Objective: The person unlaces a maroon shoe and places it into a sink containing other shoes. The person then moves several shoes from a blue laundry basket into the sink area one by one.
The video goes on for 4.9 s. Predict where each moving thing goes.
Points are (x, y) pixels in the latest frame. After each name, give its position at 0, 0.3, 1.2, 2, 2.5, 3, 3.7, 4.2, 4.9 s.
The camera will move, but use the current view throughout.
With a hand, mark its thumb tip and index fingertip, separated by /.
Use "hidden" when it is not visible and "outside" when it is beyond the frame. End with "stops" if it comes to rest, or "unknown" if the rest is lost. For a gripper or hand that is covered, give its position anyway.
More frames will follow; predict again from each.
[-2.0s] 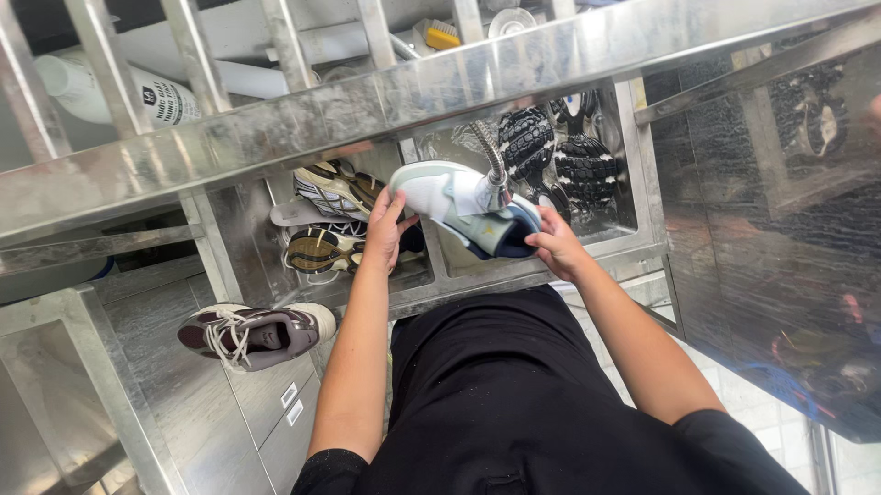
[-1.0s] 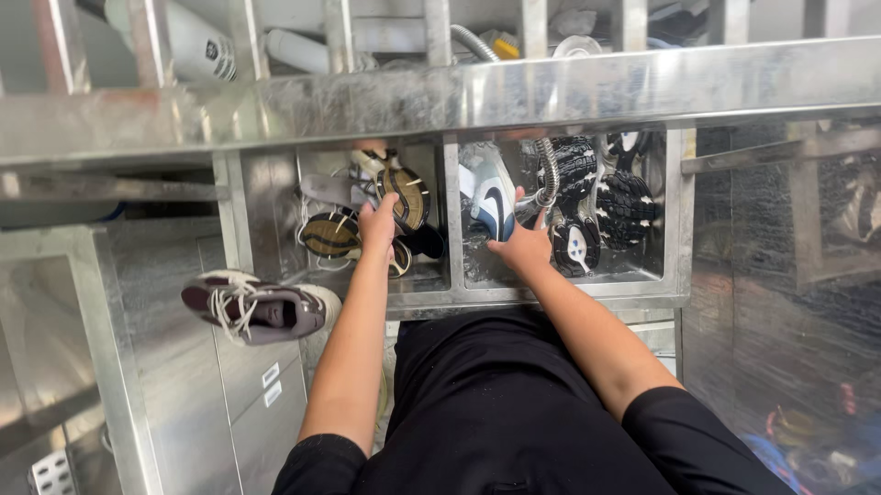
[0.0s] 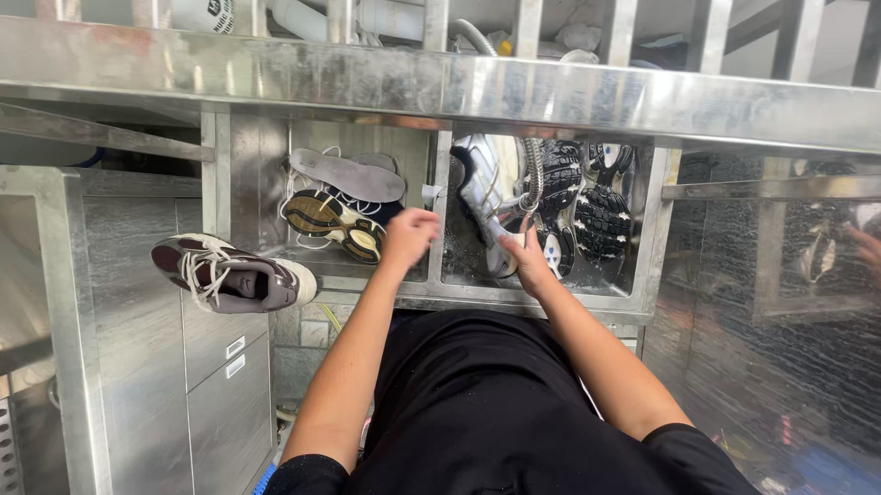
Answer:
silver running shoe with tan sole: (489, 197) (505, 179) (480, 167) (475, 167) stops
silver running shoe with tan sole: (337, 226) (332, 222) (367, 216) (469, 203) (502, 195) (501, 199) (499, 197) (497, 223) (497, 223)
maroon sneaker with cream laces: (234, 274) (234, 274) (234, 274) (234, 274) (234, 274) (234, 274) (234, 274) (234, 273) (332, 291)
left hand: (431, 224)/(433, 214) (385, 226)/(326, 218) (329, 260)/(356, 235) (453, 261)/(452, 210) (466, 252)/(462, 238) (378, 243)/(367, 232) (237, 300)/(211, 295) (252, 283)/(244, 289) (353, 316)/(341, 325)
right hand: (505, 238)/(517, 214) (505, 245)/(528, 214) (462, 252)/(470, 204) (535, 210)/(514, 203) (486, 234)/(506, 222) (482, 238)/(528, 215) (491, 211)/(531, 184) (486, 234)/(502, 195) (461, 235)/(462, 198)

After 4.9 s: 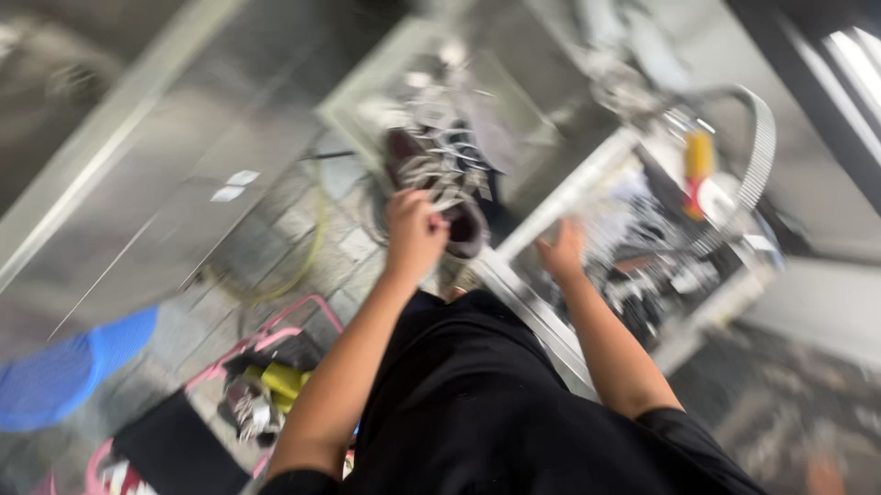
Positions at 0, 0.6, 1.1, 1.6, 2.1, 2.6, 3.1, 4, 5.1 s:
maroon sneaker with cream laces: (434, 193) (447, 208) (461, 210) (454, 213) (448, 210) stops
left hand: (442, 225)/(431, 223) (458, 238)/(451, 219) (503, 223)/(504, 200) (495, 220)/(500, 206) (485, 204)/(484, 188) (483, 209)/(487, 195) (486, 207)/(486, 195) (476, 192)/(477, 191) (475, 179)/(473, 165)
right hand: (534, 238)/(561, 212) (663, 250)/(664, 246) (698, 231)/(704, 227) (728, 244)/(742, 240) outside outside (566, 227)/(573, 219) (496, 221)/(503, 211) (496, 206)/(494, 194)

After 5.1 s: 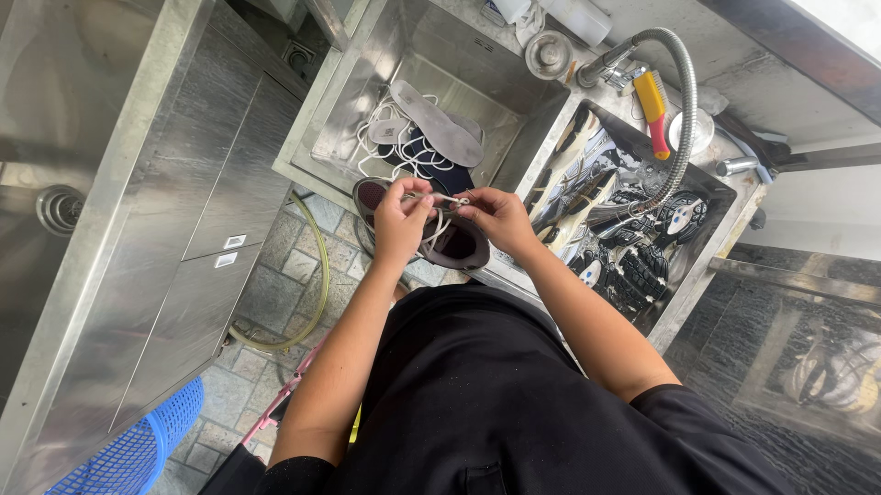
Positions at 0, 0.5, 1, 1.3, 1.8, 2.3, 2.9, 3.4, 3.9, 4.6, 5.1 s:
left hand: (432, 194)/(426, 181) (447, 207)/(439, 178) (440, 206)/(439, 202) (438, 202)/(441, 207) (439, 201)/(435, 198) (441, 201)/(435, 194) (443, 204)/(436, 199) (442, 204)/(437, 197) (442, 203)/(436, 196) (431, 200)/(437, 195) (430, 202)/(432, 194)
right hand: (462, 211)/(458, 199) (461, 205)/(457, 193) (450, 210)/(450, 207) (447, 221)/(450, 208) (450, 210)/(456, 201) (496, 174)/(477, 186) (475, 192)/(478, 191) (476, 191)/(476, 193) (473, 195)/(472, 197) (450, 212)/(450, 204) (447, 212)/(449, 209)

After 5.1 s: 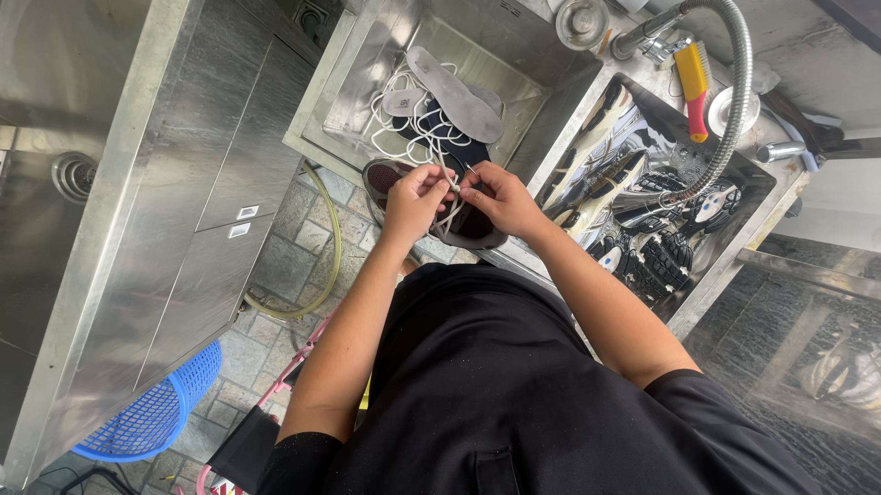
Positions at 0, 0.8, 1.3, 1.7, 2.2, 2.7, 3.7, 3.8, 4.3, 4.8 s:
left hand: (446, 182)/(448, 174) (447, 188)/(447, 187) (449, 189)/(449, 201) (457, 190)/(450, 191) (460, 191)/(460, 198) (466, 197)/(457, 193) (446, 182)/(458, 182) (448, 182)/(455, 177) (454, 183)/(452, 171) (456, 183)/(452, 166)
right hand: (463, 194)/(465, 190) (465, 199)/(465, 196) (464, 207)/(459, 185) (469, 201)/(466, 196) (472, 205)/(472, 197) (484, 204)/(487, 193) (474, 203)/(471, 188) (469, 202)/(469, 190) (467, 195)/(471, 188) (472, 196)/(477, 189)

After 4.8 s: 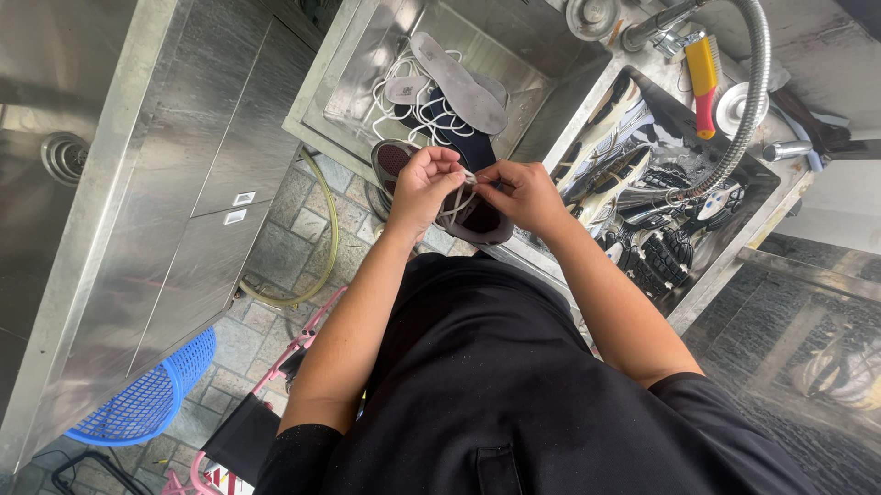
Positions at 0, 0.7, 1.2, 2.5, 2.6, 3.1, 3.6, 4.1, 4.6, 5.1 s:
left hand: (460, 176)/(456, 157) (452, 173)/(457, 160) (420, 201)/(434, 190) (426, 226)/(434, 220) (426, 229)/(434, 223) (433, 236)/(430, 228) (434, 240)/(432, 234) (442, 240)/(437, 232) (444, 234)/(444, 231) (444, 231)/(448, 234)
right hand: (476, 189)/(481, 181) (498, 183)/(499, 187) (484, 186)/(489, 179) (442, 228)/(443, 219) (442, 230)/(444, 221) (441, 234)/(448, 227) (446, 241)/(450, 231) (458, 242)/(459, 232) (452, 244)/(452, 232) (468, 234)/(465, 226)

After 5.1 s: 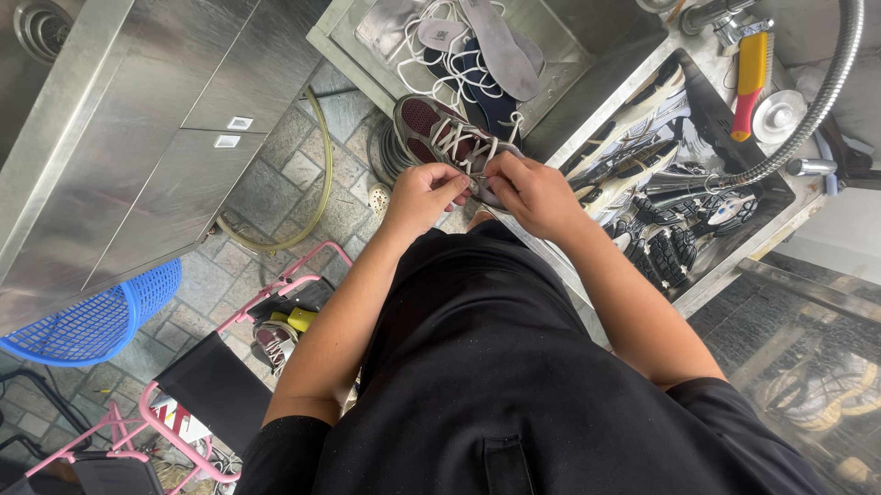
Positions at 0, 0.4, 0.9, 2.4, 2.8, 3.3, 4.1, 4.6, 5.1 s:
left hand: (468, 179)/(469, 185) (467, 181)/(466, 189) (469, 181)/(466, 186) (472, 182)/(470, 190) (471, 179)/(467, 184) (473, 184)/(469, 188) (467, 169)/(468, 177) (457, 170)/(458, 163) (460, 172)/(459, 168)
right hand: (495, 184)/(494, 176) (493, 189)/(488, 178) (480, 196)/(489, 184) (489, 200)/(496, 191) (477, 195)/(487, 184) (481, 202)/(490, 193) (494, 195)/(498, 191) (478, 182)/(477, 175) (468, 192)/(471, 182)

